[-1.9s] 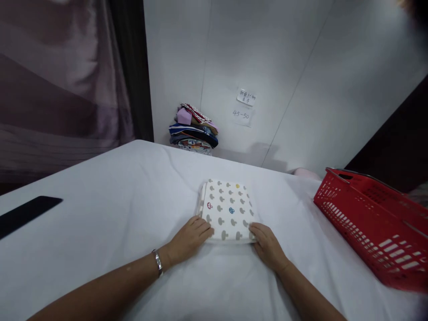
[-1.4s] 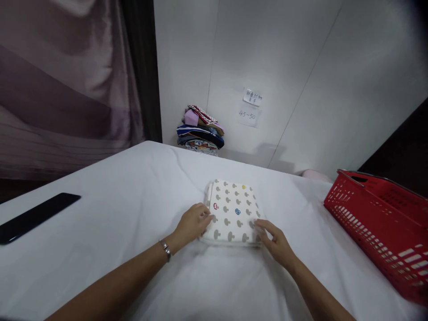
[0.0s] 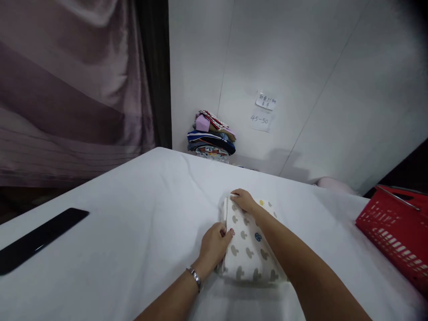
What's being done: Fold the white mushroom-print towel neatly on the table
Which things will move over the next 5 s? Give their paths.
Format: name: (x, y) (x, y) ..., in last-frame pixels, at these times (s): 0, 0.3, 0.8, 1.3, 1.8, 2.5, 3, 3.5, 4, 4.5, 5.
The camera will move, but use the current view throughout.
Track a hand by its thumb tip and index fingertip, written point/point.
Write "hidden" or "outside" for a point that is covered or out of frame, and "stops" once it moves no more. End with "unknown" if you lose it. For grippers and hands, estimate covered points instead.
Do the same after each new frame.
left hand: (232, 230)/(225, 238) (238, 246)/(227, 254) (235, 259)/(224, 270) (228, 254)/(216, 274) (227, 252)/(216, 270) (224, 247)/(219, 257) (223, 249)/(219, 251) (224, 249)/(222, 228) (226, 252)/(226, 236) stops
right hand: (232, 197)/(230, 195) (230, 194)/(229, 194) (227, 196)/(226, 197) (227, 195)/(225, 196) (235, 214)/(224, 215) (231, 208)/(227, 212) (229, 210)/(219, 212) (227, 207)/(226, 198) (221, 208)/(221, 199) (214, 220)/(216, 206) (231, 230)/(232, 214)

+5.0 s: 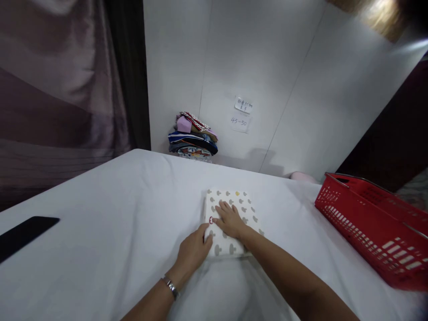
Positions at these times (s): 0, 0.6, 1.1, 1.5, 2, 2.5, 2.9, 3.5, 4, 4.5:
white mushroom-print towel: (232, 220) (229, 219) (231, 219) (248, 231) (253, 232) stops
left hand: (209, 235)/(209, 226) (218, 208)/(216, 202) (212, 206)/(208, 199) (228, 224)/(217, 213) (225, 218)/(212, 211) (218, 201)/(215, 206) (215, 206)/(213, 209) (215, 218)/(226, 215) stops
right hand: (215, 219)/(215, 207) (222, 225)/(222, 210) (250, 223)/(256, 212) (269, 221)/(268, 210) (239, 265)/(235, 239) (247, 271)/(240, 250) (248, 274)/(238, 254) (247, 273)/(239, 254) (248, 274)/(240, 254) (247, 276)/(237, 257)

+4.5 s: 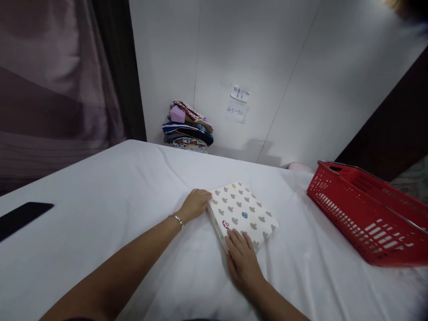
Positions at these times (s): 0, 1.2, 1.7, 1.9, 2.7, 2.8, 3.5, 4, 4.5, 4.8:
white mushroom-print towel: (241, 216) (241, 214) (239, 217) (243, 220) (242, 220) (242, 220) (243, 220) (238, 202) (232, 202) (234, 201)
left hand: (205, 202)/(215, 200) (224, 209)/(226, 200) (224, 209)/(227, 200) (226, 209)/(228, 197) (222, 208)/(212, 194) (222, 208)/(210, 197) (225, 206)/(212, 199) (222, 186)/(205, 178) (213, 196)/(208, 193) (206, 212)/(205, 218)
right hand: (233, 255)/(224, 239) (227, 255)/(224, 231) (256, 211)/(261, 205) (263, 218)/(267, 219) (245, 227)/(242, 212) (256, 216)/(257, 204) (258, 210)/(258, 210) (256, 197)/(255, 196) (252, 203)/(254, 195) (228, 218)/(222, 217)

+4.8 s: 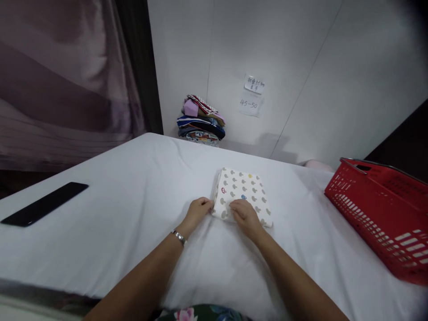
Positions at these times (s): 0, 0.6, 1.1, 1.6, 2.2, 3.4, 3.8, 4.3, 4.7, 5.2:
left hand: (213, 203)/(212, 208) (214, 214)/(212, 217) (219, 203)/(216, 210) (219, 200)/(215, 205) (222, 193)/(217, 199) (218, 185)/(217, 190) (218, 185)/(216, 191) (223, 178)/(219, 181) (223, 178)/(218, 181) (220, 174)/(217, 178)
right hand: (234, 210)/(228, 208) (224, 212)/(218, 209) (222, 214)/(215, 208) (223, 214)/(217, 209) (223, 216)/(218, 205) (222, 217)/(217, 205) (243, 198)/(241, 187) (247, 199)/(249, 192) (248, 196)/(249, 189) (245, 186)/(248, 180)

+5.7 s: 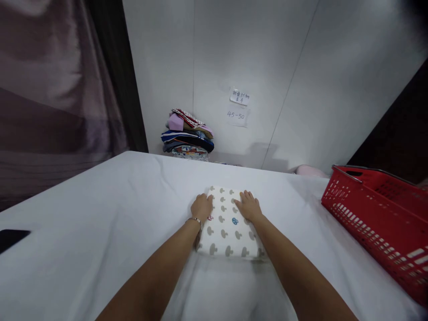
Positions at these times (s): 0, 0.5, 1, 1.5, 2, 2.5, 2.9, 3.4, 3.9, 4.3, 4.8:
white mushroom-print towel: (231, 220) (232, 220) (241, 228) (243, 230) (243, 228) (243, 229) (243, 228) (245, 229) (241, 225) (248, 239) (248, 242)
left hand: (210, 195)/(207, 199) (212, 206)/(203, 201) (223, 224)/(209, 213) (207, 207)/(205, 204) (207, 203)/(208, 203) (208, 202)/(208, 204) (209, 193)/(207, 203) (211, 200)/(208, 205) (209, 205)/(210, 208) (208, 241)/(205, 243) (222, 219)/(215, 217)
right hand: (236, 200)/(240, 193) (254, 213)/(259, 206) (262, 217)/(262, 205) (227, 269)/(224, 246) (228, 274)/(220, 252) (228, 277)/(221, 253) (229, 277)/(221, 253) (229, 278)/(221, 251) (241, 287)/(228, 260) (293, 315)/(272, 286) (285, 249)/(292, 240)

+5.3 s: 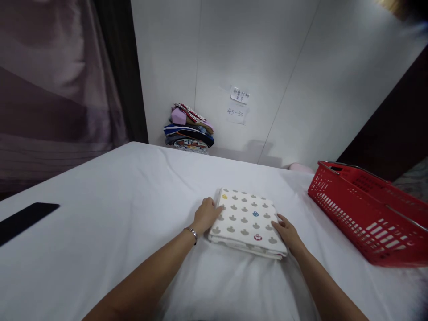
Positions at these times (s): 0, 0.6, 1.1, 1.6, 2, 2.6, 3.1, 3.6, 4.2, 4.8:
white mushroom-print towel: (247, 220) (246, 220) (247, 220) (246, 219) (245, 219) (247, 213) (251, 212) (250, 212) (251, 211) (245, 213)
left hand: (222, 206)/(214, 207) (220, 205)/(217, 210) (224, 196)/(218, 203) (221, 198)/(219, 202) (221, 198)/(217, 196) (222, 197)/(220, 202) (226, 198)/(220, 205) (223, 198)/(221, 195) (231, 200)/(230, 192) (231, 199)/(230, 191)
right hand: (273, 221)/(276, 214) (273, 221)/(273, 218) (272, 211)/(271, 218) (270, 207)/(273, 210) (268, 204)/(271, 201) (257, 208)/(256, 200) (222, 231)/(222, 228) (223, 239)/(215, 232) (220, 250)/(213, 237) (254, 216)/(256, 206)

